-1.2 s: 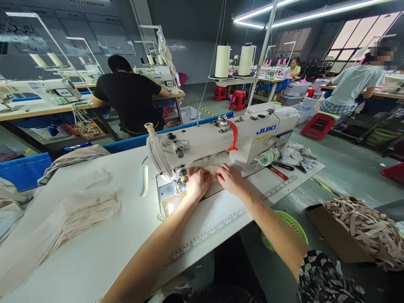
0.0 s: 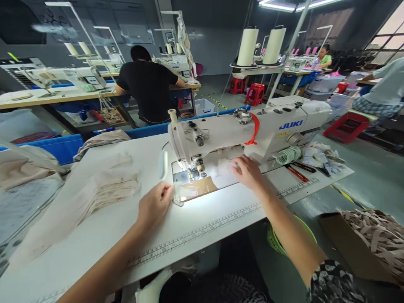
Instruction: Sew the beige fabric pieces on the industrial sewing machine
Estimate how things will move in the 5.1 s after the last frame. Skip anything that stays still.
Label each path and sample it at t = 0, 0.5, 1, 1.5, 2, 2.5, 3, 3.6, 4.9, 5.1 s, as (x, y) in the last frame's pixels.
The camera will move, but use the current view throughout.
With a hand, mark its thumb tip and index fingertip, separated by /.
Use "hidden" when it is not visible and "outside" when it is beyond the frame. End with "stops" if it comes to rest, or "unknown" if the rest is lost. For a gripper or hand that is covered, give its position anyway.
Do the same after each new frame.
small sheer white fabric piece: (180, 193) (190, 192) (190, 192) (190, 192) (189, 192) (187, 193) (187, 195) (188, 195) (188, 184) (189, 183)
sheer beige fabric panel: hidden hidden (67, 216) (67, 244) (84, 237) (147, 211) (155, 209) (156, 208) (158, 200) (158, 200)
left hand: (171, 187)/(171, 193) (122, 181)/(123, 182) (105, 184)/(106, 192) (125, 213)/(130, 207) (131, 206)/(128, 212) (187, 187)/(181, 189) (184, 186)/(183, 189) (186, 184)/(184, 189) (191, 190)/(195, 183) (189, 191)/(195, 184)
right hand: (234, 167)/(231, 165) (232, 167)/(228, 162) (235, 165)/(229, 162) (221, 178)/(214, 177) (187, 202)/(189, 196) (191, 194)/(196, 193) (193, 194)/(193, 191) (194, 193)/(192, 189) (203, 177)/(202, 180) (203, 173)/(204, 178)

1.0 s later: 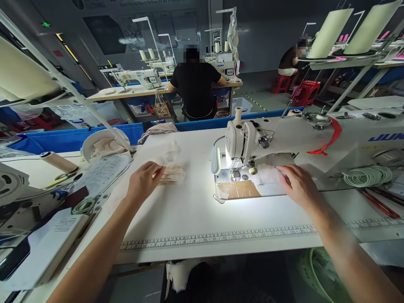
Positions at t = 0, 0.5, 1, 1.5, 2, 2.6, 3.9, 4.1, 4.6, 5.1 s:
small sheer white fabric piece: (226, 190) (226, 190) (225, 190) (224, 191) (223, 192) (223, 192) (224, 181) (225, 181) (224, 180) (221, 177)
sheer beige fabric panel: (144, 187) (146, 209) (158, 207) (207, 200) (209, 199) (208, 198) (209, 191) stops
left hand: (162, 167)/(161, 173) (175, 194)/(177, 191) (180, 190)/(176, 195) (231, 185)/(222, 186) (224, 183)/(221, 186) (225, 181)/(223, 186) (230, 188)/(233, 183) (228, 189)/(233, 183) (227, 188)/(233, 183) (222, 179)/(225, 177)
right hand: (282, 174)/(274, 168) (267, 185)/(258, 181) (227, 200)/(228, 194) (231, 193)/(234, 193) (233, 194)/(232, 190) (234, 192)/(231, 188) (245, 179)/(241, 182) (245, 175)/(243, 180) (244, 171)/(245, 178) (246, 173)/(248, 183)

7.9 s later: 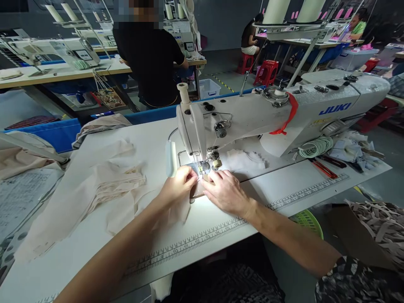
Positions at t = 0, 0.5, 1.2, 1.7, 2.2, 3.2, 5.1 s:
small sheer white fabric piece: (197, 185) (198, 185) (199, 185) (196, 175) (195, 174) (194, 173) hidden
sheer beige fabric panel: (170, 208) (172, 207) (165, 209) (163, 201) (164, 199) (159, 198) hidden
left hand: (195, 177)/(193, 182) (195, 177)/(194, 182) (197, 192)/(205, 184) (199, 183)/(203, 178) (198, 183)/(204, 178) (195, 178)/(201, 173) unknown
right hand: (203, 188)/(203, 183) (207, 184)/(204, 181) (205, 185)/(204, 183) (217, 170)/(213, 175) (214, 165)/(213, 170) (214, 164)/(218, 174) (244, 159)/(241, 161)

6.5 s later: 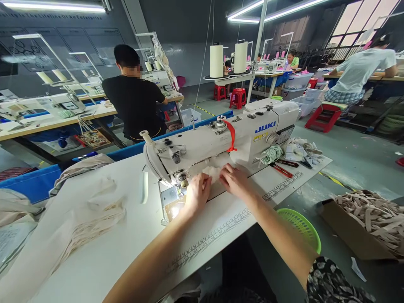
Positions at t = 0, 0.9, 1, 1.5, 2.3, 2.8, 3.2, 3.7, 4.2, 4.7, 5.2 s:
small sheer white fabric piece: (213, 175) (174, 206) (174, 206) (174, 206) (176, 209) (177, 208) (178, 208) (177, 208) (178, 205) (176, 199) (176, 197)
sheer beige fabric panel: hidden (59, 246) (56, 248) (79, 255) (137, 243) (140, 242) (141, 240) (140, 240) (137, 237) (141, 232) (141, 231)
left hand: (209, 179)/(208, 184) (105, 214)/(104, 217) (105, 214)/(103, 218) (130, 217)/(127, 221) (176, 201)/(172, 205) (180, 203)/(175, 206) (181, 202)/(176, 206) (181, 202)/(176, 205) (171, 214)/(184, 206) (179, 209)/(185, 198) (180, 205)/(185, 196)
right hand: (222, 176)/(220, 177) (223, 175)/(219, 175) (223, 174)/(219, 175) (194, 209)/(188, 207) (183, 209)/(184, 207) (184, 210)/(185, 207) (186, 209)/(190, 210) (184, 210)/(185, 210) (184, 212)/(185, 211) (194, 192)/(193, 196) (196, 193)/(195, 198)

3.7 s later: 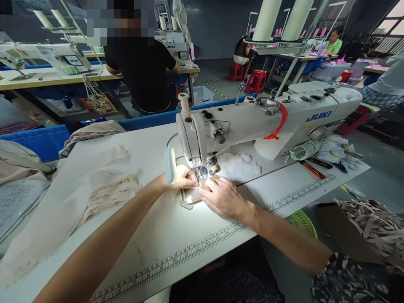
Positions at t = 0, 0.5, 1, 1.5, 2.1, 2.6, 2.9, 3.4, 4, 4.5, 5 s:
small sheer white fabric piece: (194, 191) (196, 188) (194, 181) (194, 180) (193, 179) (192, 178) (190, 188) (181, 192) (189, 197) stops
sheer beige fabric panel: (161, 219) (158, 216) (161, 210) (161, 209) (159, 206) (158, 207) (155, 214) (148, 235) (111, 245) stops
sheer beige fabric panel: hidden hidden hidden hidden hidden hidden hidden hidden hidden (84, 206) (73, 237)
left hand: (200, 185)/(193, 187) (191, 197)/(203, 190) (197, 192)/(202, 181) (199, 188)/(202, 180) (196, 189)/(201, 180) (192, 184)/(198, 177) (176, 181)/(175, 187) (174, 201)/(167, 207) (131, 203)/(130, 204) (118, 173)/(122, 177) (114, 193)/(117, 192)
right hand: (203, 194)/(202, 193) (203, 196)/(202, 195) (214, 177)/(211, 181) (215, 179)/(212, 183) (211, 165)/(213, 170) (212, 167)/(215, 174) (203, 184)/(205, 191) (180, 197)/(180, 188) (199, 187)/(196, 192) (209, 185)/(202, 187) (212, 188)/(206, 193)

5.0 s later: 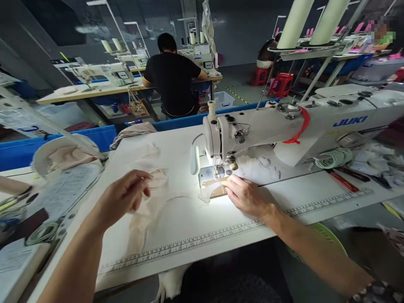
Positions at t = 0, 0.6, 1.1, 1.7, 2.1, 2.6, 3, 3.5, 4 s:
small sheer white fabric piece: (208, 192) (210, 191) (212, 188) (214, 187) (214, 188) (214, 187) (212, 180) stops
sheer beige fabric panel: (123, 206) (177, 202) (186, 202) (184, 200) (184, 201) (176, 195) (175, 192) stops
left hand: (151, 178)/(152, 179) (205, 180)/(200, 186) (213, 178)/(210, 183) (211, 178)/(211, 182) (211, 178)/(210, 182) (210, 193)/(219, 185) (213, 189)/(218, 183) stops
right hand: (229, 187)/(222, 190) (217, 191)/(216, 190) (219, 190)/(216, 187) (226, 186)/(223, 189) (224, 188)/(218, 185) (223, 190)/(217, 184) (234, 176)/(227, 176) (232, 178)/(227, 179) (228, 167)/(230, 173)

